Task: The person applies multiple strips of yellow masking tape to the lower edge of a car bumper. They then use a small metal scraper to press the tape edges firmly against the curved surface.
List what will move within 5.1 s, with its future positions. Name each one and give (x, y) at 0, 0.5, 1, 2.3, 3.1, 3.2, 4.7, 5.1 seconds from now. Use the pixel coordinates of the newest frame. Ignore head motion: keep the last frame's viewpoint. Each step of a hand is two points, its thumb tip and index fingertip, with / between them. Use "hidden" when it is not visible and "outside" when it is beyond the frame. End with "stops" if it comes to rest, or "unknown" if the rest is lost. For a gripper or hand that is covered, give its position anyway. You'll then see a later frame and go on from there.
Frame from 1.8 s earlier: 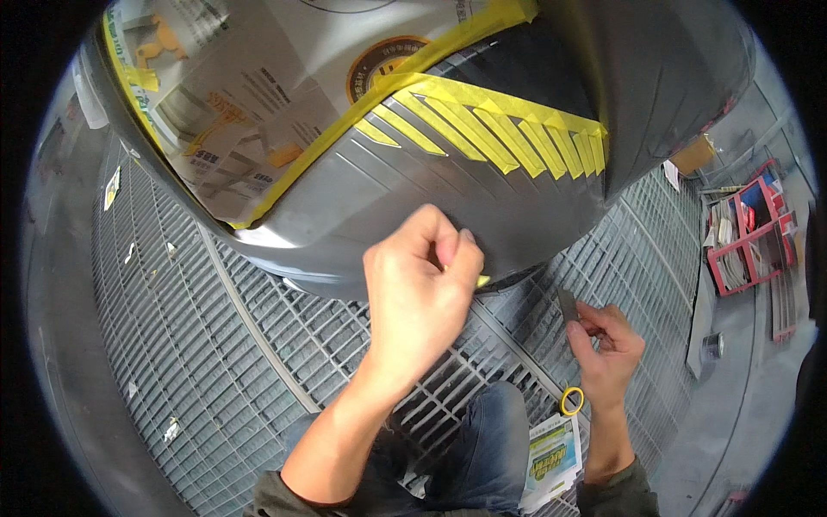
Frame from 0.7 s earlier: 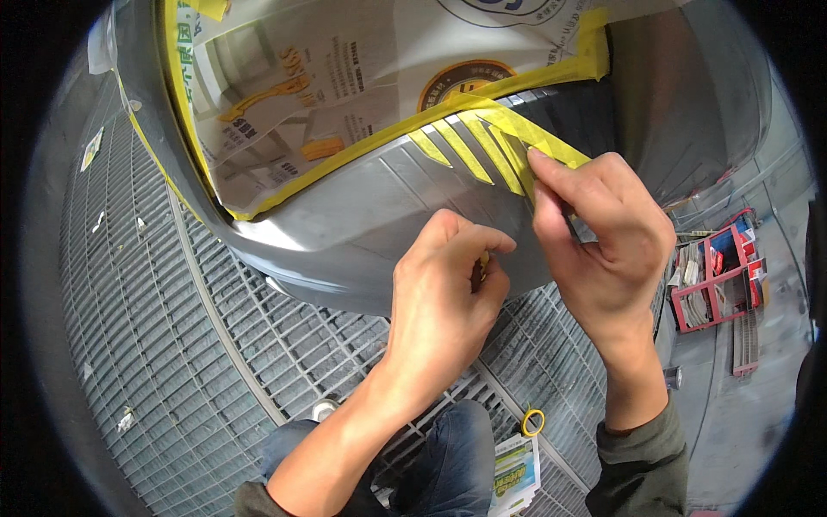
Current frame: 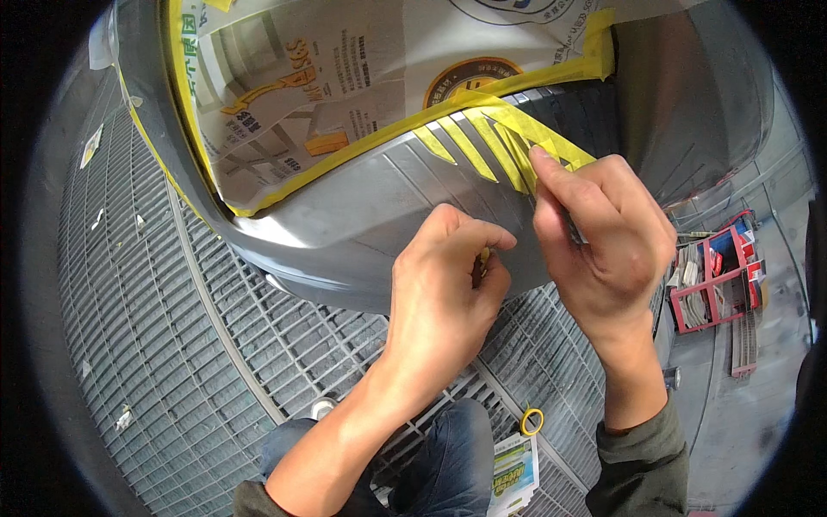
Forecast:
small metal blade: (525, 158) (522, 155) (519, 156) (527, 163) (552, 187) (553, 189) (558, 217) (557, 213)
right hand: (551, 198)/(539, 159) (553, 189)/(536, 149) (557, 187)/(533, 149) (556, 199)/(538, 165) (566, 238)/(556, 205) (567, 239)/(558, 207) (574, 257)/(563, 227) (575, 245)/(569, 224)

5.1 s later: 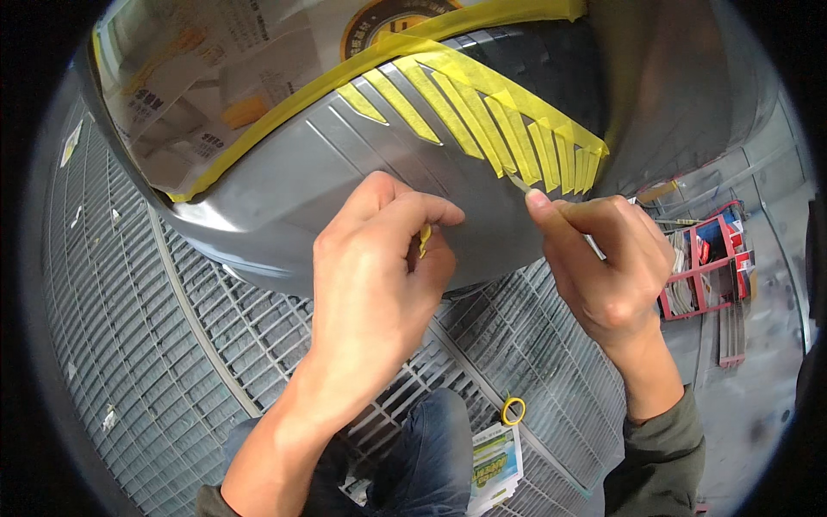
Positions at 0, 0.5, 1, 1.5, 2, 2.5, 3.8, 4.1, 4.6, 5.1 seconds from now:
small metal blade: (523, 187) (523, 186) (529, 184) (520, 300) (484, 362) (471, 378) (473, 384) (469, 386) (600, 291) (493, 112)
crumpled wad of yellow tape scraps: (424, 238) (418, 237) (419, 235) (366, 165) hidden hidden hidden hidden (483, 332) hidden
narrow yellow tape strip: (443, 106) (443, 106) (443, 106) (443, 106) (443, 106) (441, 118) (476, 183) (524, 283) (512, 317) hidden
left hand: (427, 241)/(447, 218) (424, 236)/(443, 217) (425, 233)/(443, 215) (406, 155)/(396, 131) (418, 109)/(409, 88) (417, 105)/(406, 92) (466, 232)/(466, 216) (491, 342)/(503, 325) (484, 329)/(483, 314) (494, 328)/(484, 314)
right hand: (547, 225)/(538, 199) (549, 215)/(538, 202) (558, 220)/(548, 200) (533, 333)/(527, 314) (490, 376)/(487, 367) (479, 389)/(476, 382) (480, 396)/(479, 388) (473, 398)/(474, 385) (595, 308)/(605, 290) (518, 156)/(507, 112)

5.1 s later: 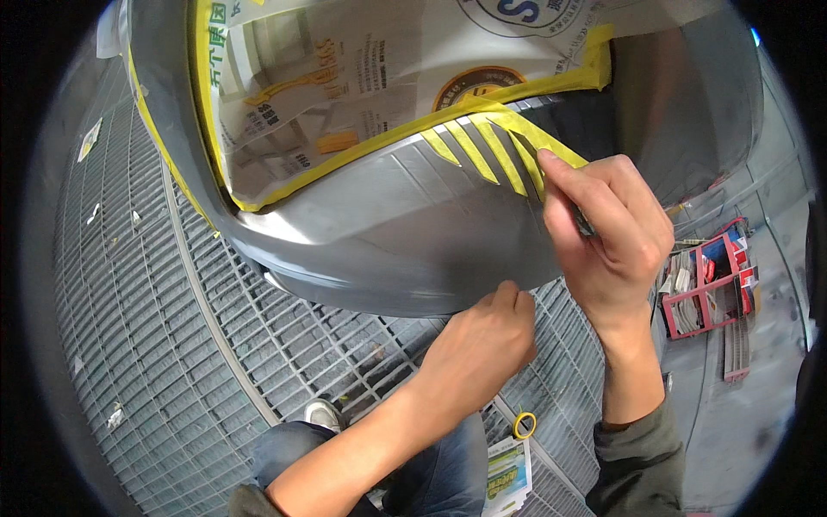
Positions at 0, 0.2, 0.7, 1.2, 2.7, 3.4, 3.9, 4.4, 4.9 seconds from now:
small metal blade: (535, 158) (532, 155) (530, 152) (524, 140) (550, 170) (545, 167) (544, 165) (542, 170) (548, 173)
left hand: (522, 334)/(515, 321) (519, 333)/(514, 320) (523, 331)/(515, 320) (523, 335)/(517, 324) (524, 311)/(507, 311) (525, 314)/(511, 312) stops
right hand: (551, 192)/(548, 160) (558, 190)/(542, 155) (557, 187)/(543, 153) (560, 173)/(542, 138) (567, 221)/(566, 181) (568, 215)/(564, 180) (569, 216)/(556, 179) (563, 214)/(552, 186) (569, 208)/(562, 188)

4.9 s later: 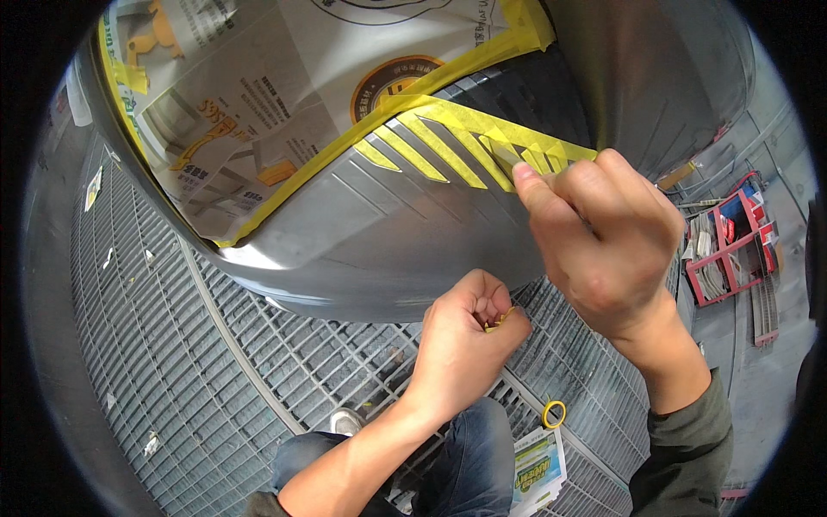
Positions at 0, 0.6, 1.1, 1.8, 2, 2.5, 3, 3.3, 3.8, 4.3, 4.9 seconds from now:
small metal blade: (508, 159) (505, 161) (517, 169) (534, 192) (539, 198) (545, 210) (543, 211) (543, 210) (548, 209) (555, 207) (576, 234)
right hand: (543, 194)/(523, 174) (533, 201)/(518, 181) (534, 224)/(529, 190) (553, 229)/(544, 208) (557, 237)/(547, 212) (565, 253)/(555, 220) (566, 257)/(559, 224) (567, 253)/(560, 224) (574, 246)/(567, 221) (580, 239)/(575, 222) (589, 261)/(589, 237)

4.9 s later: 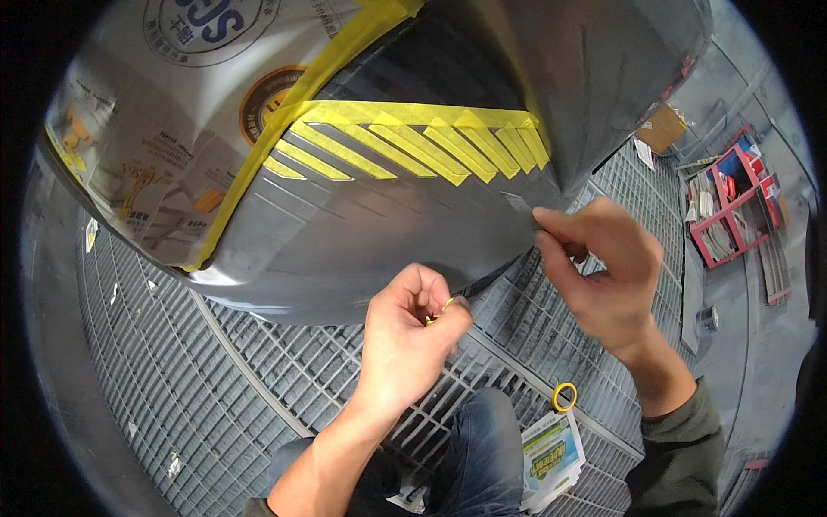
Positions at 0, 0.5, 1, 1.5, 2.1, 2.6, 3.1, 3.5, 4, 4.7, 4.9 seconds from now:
small metal blade: (525, 211) (503, 214) (499, 214) (513, 225) (541, 307) (547, 330) (547, 335) (539, 339) (558, 331) (523, 188) (469, 151)
crumpled wad of yellow tape scraps: (438, 311) (435, 314) (434, 313) (411, 302) (371, 169) (396, 174) (377, 159) (465, 244) (490, 289) hidden hidden
narrow yellow tape strip: (393, 147) (393, 147) (393, 147) (393, 147) (393, 147) (393, 147) (407, 158) (453, 193) (474, 216) hidden hidden
left hand: (465, 307)/(444, 308) (464, 306)/(443, 307) (464, 305)/(442, 308) (438, 284)/(426, 279) (384, 157)/(366, 136) (393, 164)/(384, 153) (386, 149)/(371, 139) (471, 242)/(461, 228) (491, 283)/(487, 274) (512, 319)/(514, 300) (512, 315)/(516, 299)
right hand: (546, 239)/(538, 212) (508, 223)/(504, 192) (503, 220)/(500, 190) (515, 226)/(514, 196) (541, 317)/(544, 290) (546, 338)/(550, 314) (545, 342)/(549, 321) (538, 347)/(541, 326) (558, 338)/(561, 319) (550, 226)/(544, 188) (509, 197)/(483, 166)

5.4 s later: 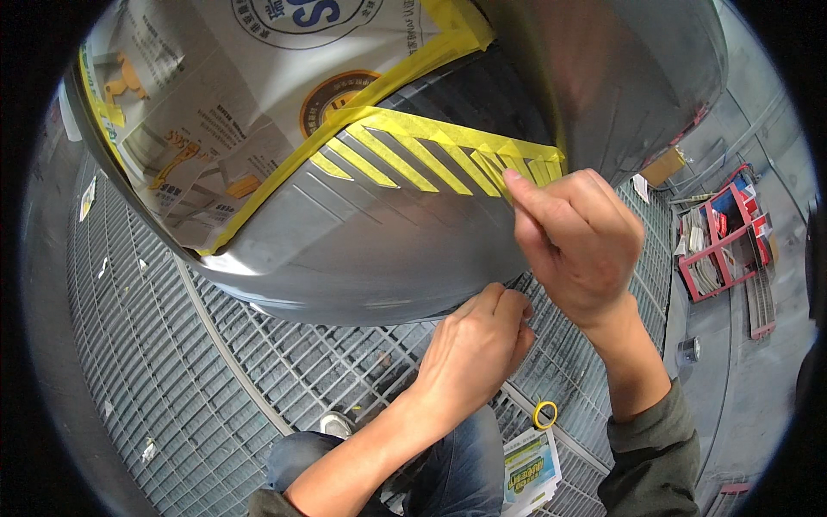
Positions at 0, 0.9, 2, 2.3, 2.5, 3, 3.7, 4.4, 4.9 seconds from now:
small metal blade: (496, 168) (503, 183) (523, 208) (522, 207) (524, 210) (526, 209) (530, 206) (567, 267) (531, 353)
crumpled wad of yellow tape scraps: hidden hidden hidden hidden hidden hidden hidden (444, 256) (462, 174)
left hand: (516, 327)/(522, 309) (513, 329)/(519, 309) (511, 328)/(521, 311) (509, 324)/(518, 310) (507, 325)/(517, 310) (507, 325)/(518, 310) (508, 324)/(517, 310) (470, 247)/(464, 232) (460, 177)/(460, 156)
right hand: (523, 209)/(508, 180) (524, 225)/(512, 196) (543, 240)/(535, 223) (543, 235)/(534, 220) (545, 244)/(536, 222) (556, 253)/(543, 218) (552, 237)/(546, 217) (580, 290)/(578, 271) (537, 361)/(539, 358)

